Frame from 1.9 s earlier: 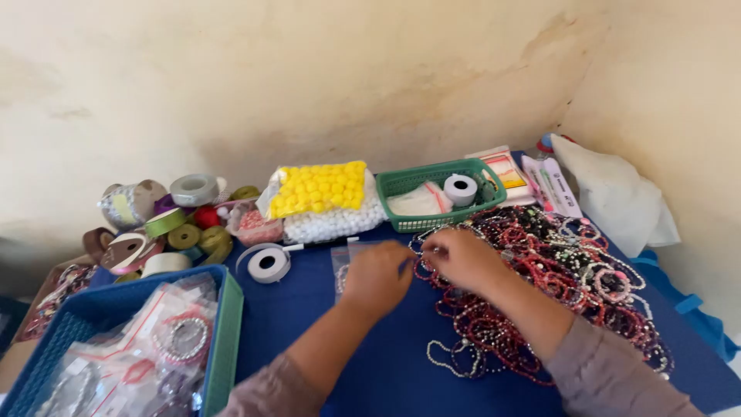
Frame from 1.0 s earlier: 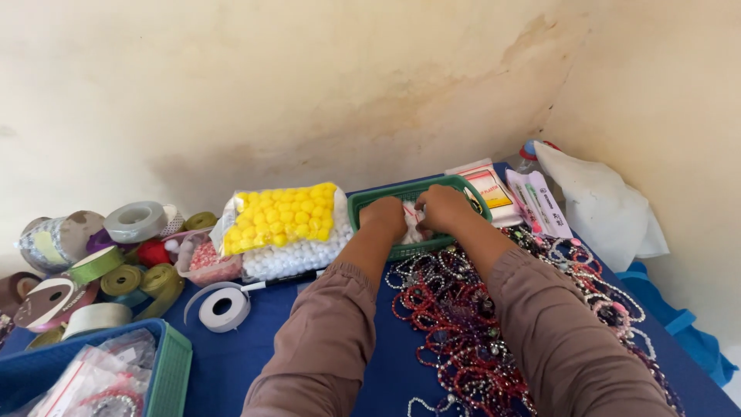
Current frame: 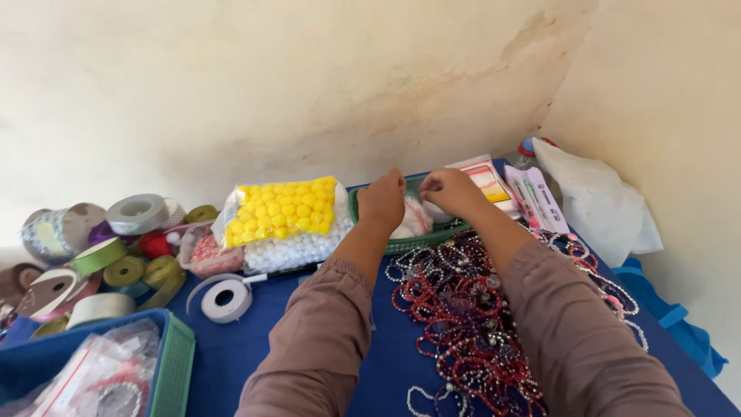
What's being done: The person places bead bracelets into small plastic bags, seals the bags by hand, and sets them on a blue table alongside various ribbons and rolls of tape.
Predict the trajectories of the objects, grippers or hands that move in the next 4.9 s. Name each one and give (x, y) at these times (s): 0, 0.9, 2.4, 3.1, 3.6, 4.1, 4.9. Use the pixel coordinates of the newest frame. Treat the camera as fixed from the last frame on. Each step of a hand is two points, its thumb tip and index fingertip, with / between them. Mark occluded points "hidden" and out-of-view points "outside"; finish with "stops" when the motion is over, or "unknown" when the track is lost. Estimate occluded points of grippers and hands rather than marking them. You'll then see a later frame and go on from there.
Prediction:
small empty clear zip bag: (413, 191) (351, 320) (353, 321) (343, 320) (326, 321) (334, 328) (346, 341)
left hand: (399, 189)/(400, 186) (345, 340)/(334, 306) (334, 351)/(339, 344) (338, 357)/(340, 356) (337, 357)/(341, 360) (337, 358)/(340, 361) (341, 368)/(343, 360)
right hand: (424, 196)/(424, 191) (374, 310)/(371, 309) (347, 362)/(344, 357) (344, 371)/(344, 352) (346, 363)/(340, 353) (348, 363)/(342, 356) (350, 356)/(345, 344)

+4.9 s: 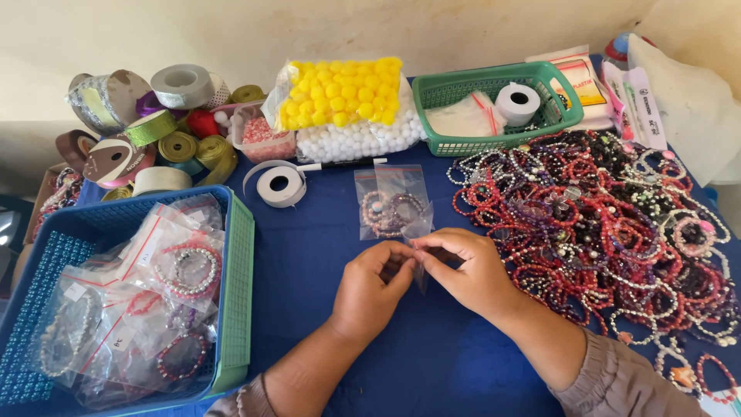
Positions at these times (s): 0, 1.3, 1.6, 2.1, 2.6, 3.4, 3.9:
small empty clear zip bag: (418, 240) (425, 271) (425, 278) (420, 288) (413, 287) (412, 302) (416, 302)
right hand: (421, 254)/(417, 243) (429, 252)/(424, 246) (426, 252)/(419, 241) (428, 246)/(423, 242) (431, 256)/(437, 252) (422, 263)/(418, 249) (424, 263)/(419, 254)

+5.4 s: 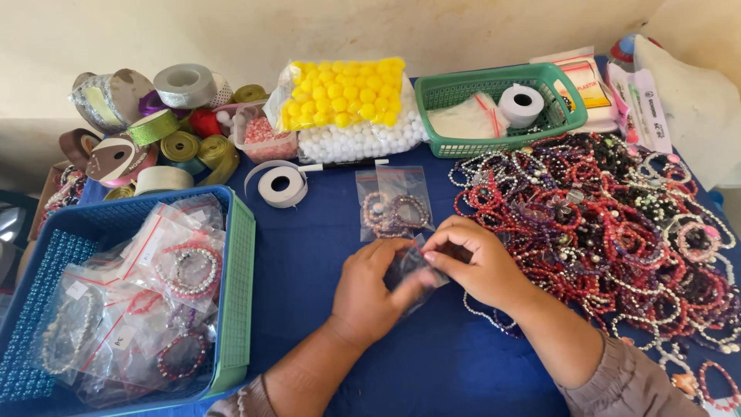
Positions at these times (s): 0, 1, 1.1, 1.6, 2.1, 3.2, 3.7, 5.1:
small empty clear zip bag: (415, 273) (417, 327) (417, 329) (422, 331) (442, 334) (416, 307) (415, 281) (414, 241)
left hand: (433, 279)/(410, 245) (416, 272)/(411, 273) (416, 272)/(411, 274) (417, 275)/(415, 280) (432, 285)/(423, 283) (425, 287)/(411, 250) (425, 289)/(406, 230) (388, 249)/(392, 242)
right hand: (429, 260)/(428, 254) (426, 279)/(427, 282) (426, 281)/(426, 281) (428, 273)/(426, 283) (434, 272)/(438, 282) (433, 267)/(436, 269) (435, 263)/(433, 258) (443, 241)/(433, 235)

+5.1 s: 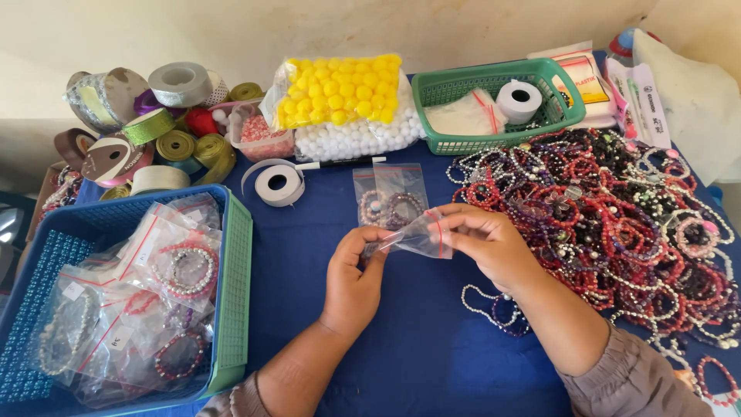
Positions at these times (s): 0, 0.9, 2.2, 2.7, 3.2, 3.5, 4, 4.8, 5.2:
small empty clear zip bag: (413, 237) (404, 262) (399, 255) (400, 254) (407, 258) (408, 257) (402, 259) (409, 262) (403, 258)
left hand: (387, 245)/(391, 238) (426, 289)/(410, 242) (419, 275)/(402, 232) (413, 267)/(405, 235) (413, 277)/(409, 233) (404, 272)/(405, 228) (371, 267)/(397, 229) (425, 294)/(416, 251) (421, 280)/(413, 249)
right hand: (443, 237)/(432, 231) (425, 269)/(433, 257) (421, 264)/(423, 255) (427, 257)/(421, 251) (421, 280)/(417, 241) (427, 283)/(419, 236) (431, 253)/(440, 242) (432, 251)/(433, 240) (428, 261)/(426, 251)

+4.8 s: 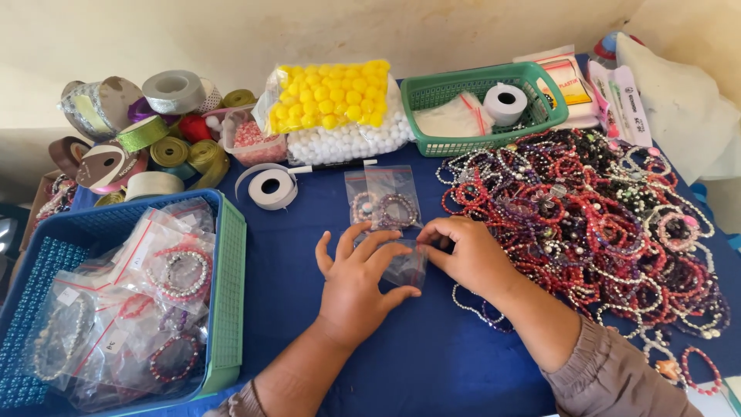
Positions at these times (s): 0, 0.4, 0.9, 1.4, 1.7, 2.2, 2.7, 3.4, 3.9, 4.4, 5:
black bracelet with white beads: hidden hidden hidden hidden hidden hidden hidden hidden hidden (632, 160) (616, 156)
left hand: (415, 296)/(405, 253) (411, 282)/(402, 251) (409, 276)/(402, 237) (424, 291)/(407, 228) (433, 288)/(415, 229) (490, 250)/(491, 232) (585, 189)/(578, 189) (639, 188)/(633, 183) (657, 184)/(635, 177) (648, 164)/(629, 166) (614, 142)/(601, 147)
right hand: (421, 252)/(423, 241) (418, 263)/(415, 253) (420, 252)/(419, 245) (431, 247)/(423, 230) (440, 242)/(428, 224) (513, 207)/(513, 195) (620, 174)/(623, 166) (654, 196)/(641, 182) (652, 178)/(645, 172) (665, 157)/(661, 146) (656, 165)/(648, 142)

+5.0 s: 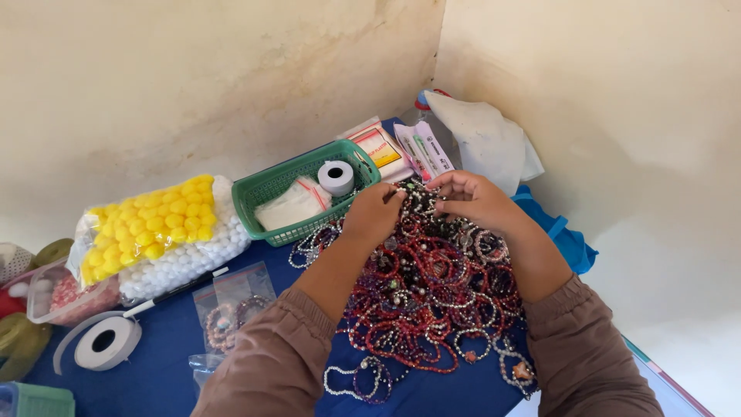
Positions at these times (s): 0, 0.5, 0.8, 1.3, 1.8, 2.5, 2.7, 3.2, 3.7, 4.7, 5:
small empty clear zip bag: (205, 370) (205, 370) (205, 370) (205, 370) (205, 370) (205, 370) (190, 407) (176, 402) (152, 409) stops
black bracelet with white beads: (418, 202) (404, 211) (396, 212) (330, 251) (262, 339) outside outside outside (236, 414) (249, 415) (251, 405)
left hand: (403, 195)/(400, 199) (403, 222)/(400, 197) (385, 216)/(384, 213) (311, 263)/(310, 249) (226, 367)/(223, 341) outside outside outside/(151, 404) outside outside/(205, 412) outside/(202, 404)
right hand: (438, 206)/(428, 188) (428, 205)/(410, 198) (414, 209)/(404, 193) (345, 255)/(338, 247) (270, 333)/(263, 327) (237, 412)/(235, 405) (227, 395)/(235, 380) (201, 416)/(204, 404) outside (224, 412)/(213, 402) (237, 404)/(229, 397)

